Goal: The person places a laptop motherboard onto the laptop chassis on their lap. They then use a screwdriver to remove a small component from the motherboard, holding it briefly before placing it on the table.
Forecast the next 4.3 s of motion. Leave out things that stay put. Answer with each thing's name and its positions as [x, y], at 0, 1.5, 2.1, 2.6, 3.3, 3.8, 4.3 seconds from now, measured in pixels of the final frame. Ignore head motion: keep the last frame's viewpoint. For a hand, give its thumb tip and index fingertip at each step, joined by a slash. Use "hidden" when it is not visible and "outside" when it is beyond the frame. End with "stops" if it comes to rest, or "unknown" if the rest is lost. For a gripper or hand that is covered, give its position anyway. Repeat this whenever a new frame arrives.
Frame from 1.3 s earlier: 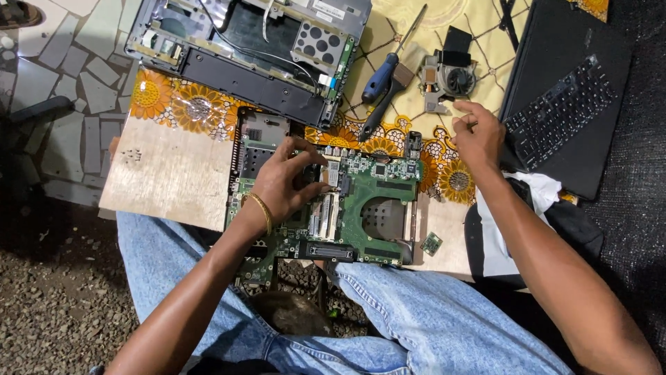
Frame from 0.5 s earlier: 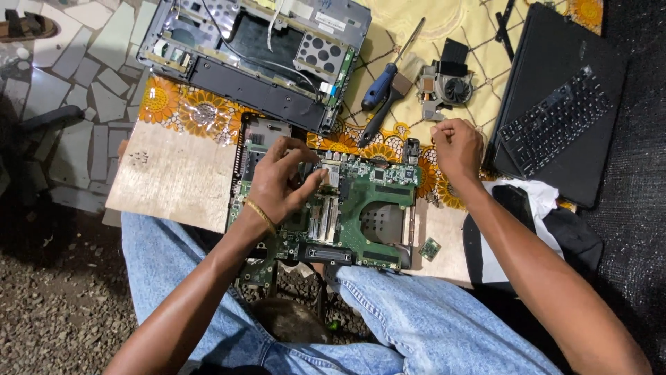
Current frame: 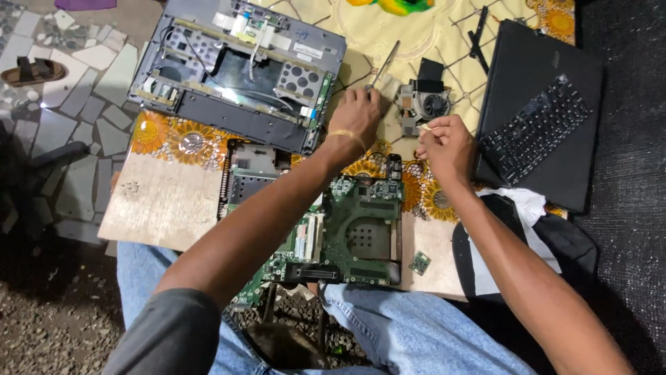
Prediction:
blue-handled screwdriver: [373, 83] [142, 277] [134, 273] [139, 266] [150, 279] [160, 269] [162, 268]
tiny screw: hidden [345, 200] [343, 197] [340, 194] [341, 193] [338, 189] [343, 185]
left hand: [369, 126]/[371, 96] [17, 331]/[21, 296] [2, 323]/[9, 289] [22, 302]/[21, 275] [124, 297]/[69, 277] [133, 287]/[81, 272] [130, 287]/[83, 271]
right hand: [425, 132]/[432, 126] [339, 185]/[346, 209] [338, 182]/[345, 202] [337, 182]/[345, 204] [339, 183]/[339, 204] [340, 184]/[335, 206] [348, 182]/[346, 199]

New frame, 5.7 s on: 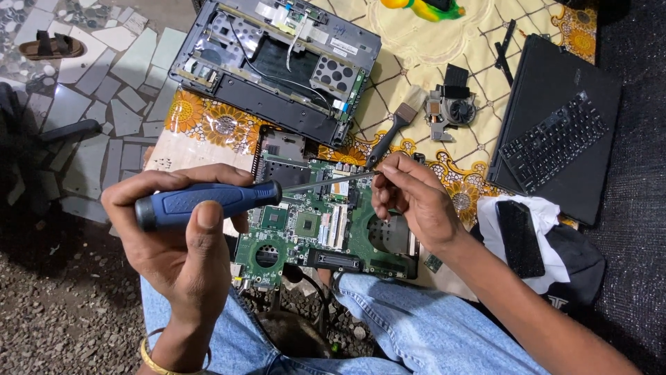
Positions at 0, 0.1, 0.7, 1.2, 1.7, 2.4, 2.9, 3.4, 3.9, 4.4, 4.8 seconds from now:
blue-handled screwdriver: [239, 198] [240, 198] [240, 196] [244, 197] [301, 188] [307, 181] [309, 182] [331, 177] [308, 169] stops
left hand: [205, 205]/[174, 188] [205, 206]/[176, 187] [209, 206]/[178, 184] [217, 204]/[181, 185] [330, 198]/[306, 165] [333, 189]/[318, 166] [335, 190]/[319, 169] [339, 189]/[352, 145] [312, 176]/[310, 142] [309, 173]/[301, 141] [310, 173]/[304, 141]
right hand: [385, 173]/[381, 184] [383, 173]/[382, 185] [383, 175]/[380, 185] [388, 168]/[373, 179] [360, 184]/[356, 166] [338, 192]/[344, 179] [339, 192]/[344, 180] [342, 193]/[344, 178] [345, 203]/[340, 189] [340, 197]/[344, 194] [340, 199]/[344, 197]

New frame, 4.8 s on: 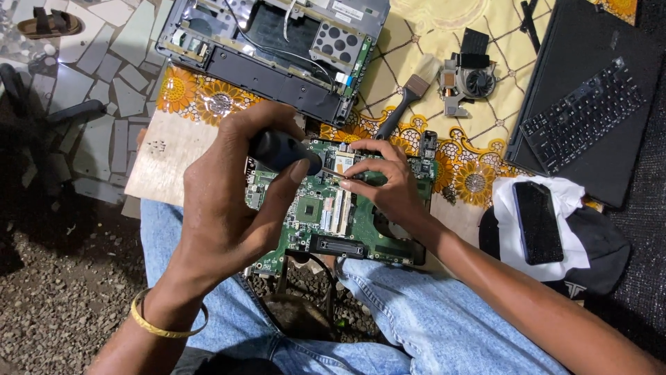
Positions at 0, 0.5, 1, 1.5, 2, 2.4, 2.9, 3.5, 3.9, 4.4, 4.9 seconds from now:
blue-handled screwdriver: [291, 155] [294, 156] [296, 158] [316, 165] [314, 163] [301, 157] [314, 159] [327, 161] [336, 170] [350, 172] [363, 151]
left hand: [298, 161]/[291, 125] [305, 164]/[298, 126] [306, 165]/[302, 129] [336, 180]/[325, 137] [334, 175]/[327, 133] [323, 167]/[315, 127] [332, 172]/[330, 130] [332, 176]/[347, 127] [331, 190]/[358, 135] [358, 184]/[361, 153] [348, 167]/[374, 113]
right hand: [342, 183]/[347, 181] [343, 185]/[346, 181] [343, 184]/[346, 182] [342, 187]/[348, 182] [341, 186]/[346, 177] [340, 180]/[347, 169] [337, 180]/[349, 170] [339, 181]/[349, 171] [340, 184]/[351, 172] [349, 177]/[355, 163] [357, 181]/[346, 136]

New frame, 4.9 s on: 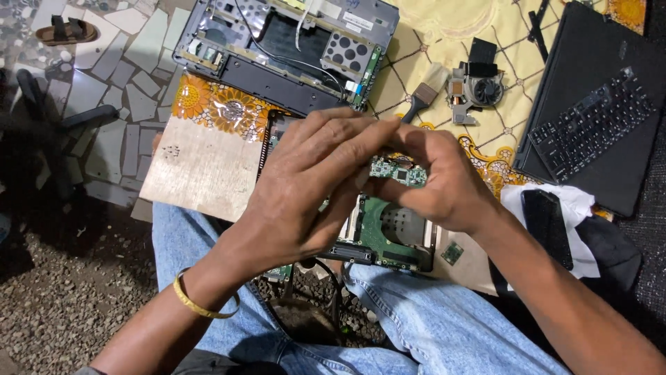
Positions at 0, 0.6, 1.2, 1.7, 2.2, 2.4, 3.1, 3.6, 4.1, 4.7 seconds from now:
blue-handled screwdriver: [373, 158] [385, 152] [386, 152] [387, 151] [381, 150] [378, 144] [375, 151] [373, 156] [391, 160] [382, 150]
left hand: [358, 174]/[385, 123] [388, 169]/[395, 127] [405, 163]/[417, 131] [373, 155]/[391, 111] [398, 166]/[419, 141] [405, 174]/[401, 126] [382, 169]/[392, 125] [388, 164]/[382, 122] [383, 172]/[394, 126] [391, 165]/[402, 129]
right hand: [366, 187]/[355, 144] [356, 185]/[362, 109] [370, 153]/[379, 101] [360, 183]/[369, 169] [379, 149]/[374, 144] [367, 179]/[372, 168] [367, 179]/[386, 170] [353, 188]/[347, 127] [373, 191]/[370, 176] [358, 176]/[354, 150]

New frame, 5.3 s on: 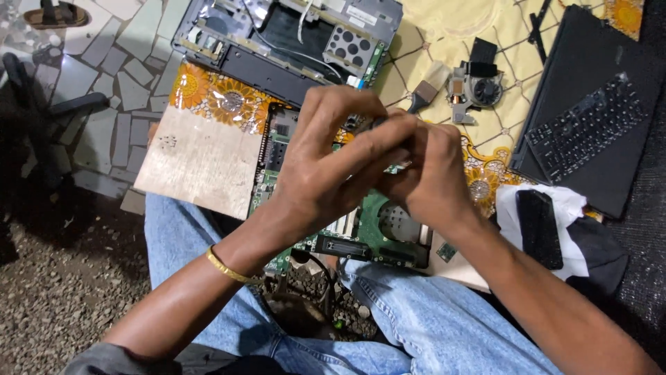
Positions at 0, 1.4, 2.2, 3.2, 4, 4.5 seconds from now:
blue-handled screwdriver: [383, 135] [325, 175] [234, 166] [254, 160] [248, 177] [242, 176]
left hand: [397, 146]/[406, 118] [335, 183]/[331, 147] [256, 170]/[199, 125] [287, 166]/[196, 126] [287, 176]/[156, 171] [277, 175]/[134, 155]
right hand: [378, 167]/[384, 148] [459, 96]/[461, 98] [457, 150]/[470, 150] [418, 129]/[421, 119] [379, 166]/[391, 197] [381, 165]/[388, 193]

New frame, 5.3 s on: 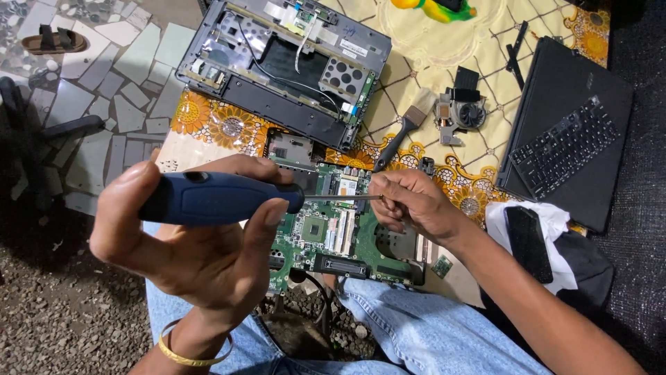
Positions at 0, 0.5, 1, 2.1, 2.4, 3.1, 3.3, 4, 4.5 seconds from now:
blue-handled screwdriver: [253, 199] [257, 203] [266, 202] [356, 181] [357, 180] [366, 178] [375, 182] [392, 172] [410, 174]
left hand: [274, 196]/[156, 183] [284, 198]/[169, 195] [288, 198]/[182, 194] [363, 191]/[361, 156] [364, 188]/[361, 155] [367, 191]/[385, 163] [385, 197]/[392, 166] [407, 193]/[418, 169] [438, 197]/[440, 177]
right hand: [379, 184]/[390, 209] [380, 183]/[386, 205] [385, 174]/[385, 202] [358, 202]/[358, 184] [356, 200]/[359, 184] [353, 200]/[369, 191] [371, 196]/[360, 171] [379, 211]/[377, 169] [395, 174]/[401, 167]

